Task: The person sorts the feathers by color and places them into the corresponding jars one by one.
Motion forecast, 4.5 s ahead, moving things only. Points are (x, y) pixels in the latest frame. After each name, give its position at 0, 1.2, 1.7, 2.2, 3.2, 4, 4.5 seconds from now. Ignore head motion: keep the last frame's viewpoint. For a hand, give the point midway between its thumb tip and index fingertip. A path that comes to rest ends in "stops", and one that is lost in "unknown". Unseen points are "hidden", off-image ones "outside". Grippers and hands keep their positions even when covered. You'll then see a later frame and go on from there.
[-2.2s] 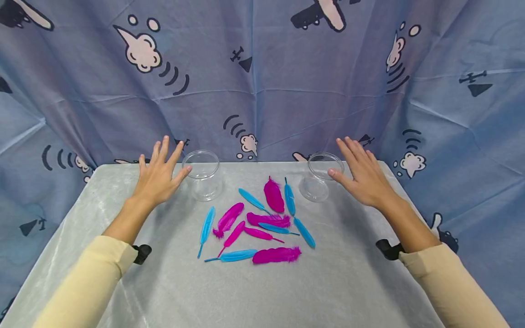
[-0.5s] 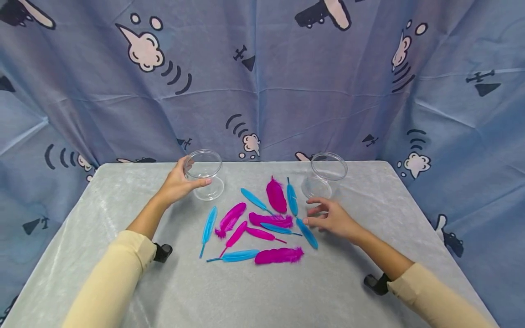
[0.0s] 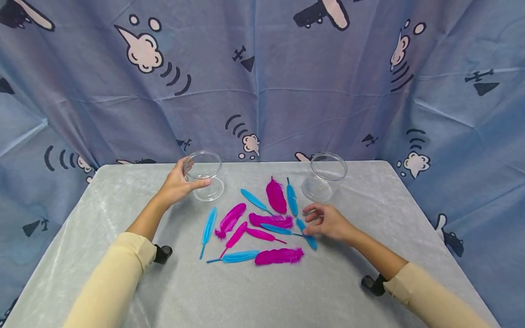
blue feather: (307, 234) (306, 231) (308, 228) (288, 199) (252, 163) (227, 142) (217, 148)
right hand: (312, 221) (313, 224) (315, 218) (298, 195) (263, 159) (237, 143) (227, 151)

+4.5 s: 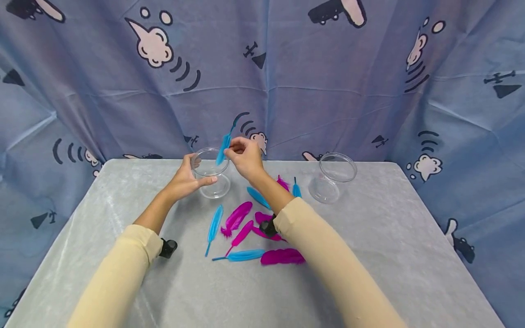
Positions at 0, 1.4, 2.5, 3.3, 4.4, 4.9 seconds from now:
blue feather: (225, 146) (215, 180) stops
right hand: (235, 149) (269, 161) (306, 199) (307, 202) (310, 200) (311, 194)

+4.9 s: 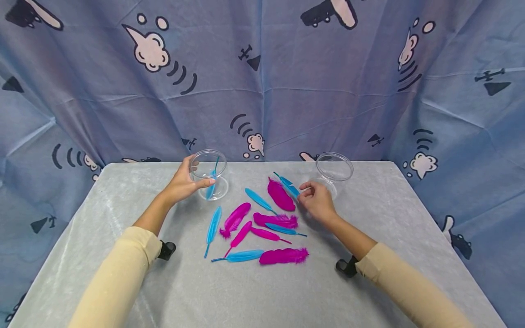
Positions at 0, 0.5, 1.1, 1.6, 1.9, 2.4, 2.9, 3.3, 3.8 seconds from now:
blue feather: (288, 185) (282, 177) (273, 161) (263, 147) (252, 144) (232, 151) (224, 159) (217, 166) (213, 184)
right hand: (309, 194) (306, 182) (298, 160) (289, 145) (279, 142) (258, 145) (247, 152) (237, 155) (240, 155)

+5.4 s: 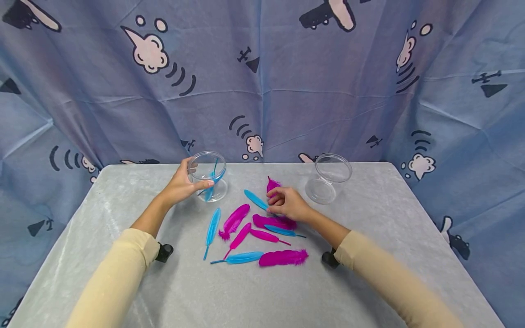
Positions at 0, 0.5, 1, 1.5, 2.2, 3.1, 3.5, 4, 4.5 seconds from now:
blue feather: (258, 201) (258, 202) (258, 201) (258, 198) (258, 178) (247, 152) (233, 150) (222, 157) (214, 166)
right hand: (276, 203) (276, 208) (276, 207) (277, 205) (276, 186) (267, 158) (254, 154) (244, 157) (235, 160)

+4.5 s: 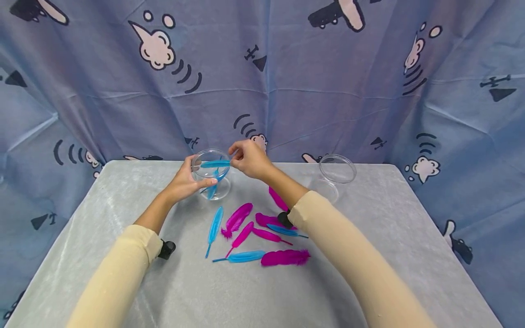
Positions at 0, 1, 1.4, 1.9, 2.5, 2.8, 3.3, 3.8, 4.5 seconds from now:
blue feather: (218, 164) (218, 183) stops
blue feather: (285, 231) (285, 231) (285, 231) (285, 231) (286, 231) (285, 230) (285, 227) (286, 223) (277, 192)
right hand: (239, 158) (238, 159) (265, 181) (296, 210) (301, 230) (300, 233) (300, 232) (302, 227) (294, 195)

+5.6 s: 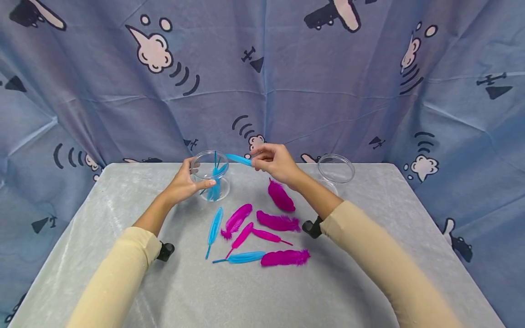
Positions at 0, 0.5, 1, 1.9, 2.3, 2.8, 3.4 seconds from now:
blue feather: (241, 160) (226, 160) (217, 166) (217, 185) stops
right hand: (260, 159) (245, 157) (234, 161) (228, 165) (238, 189) (249, 223) (256, 252)

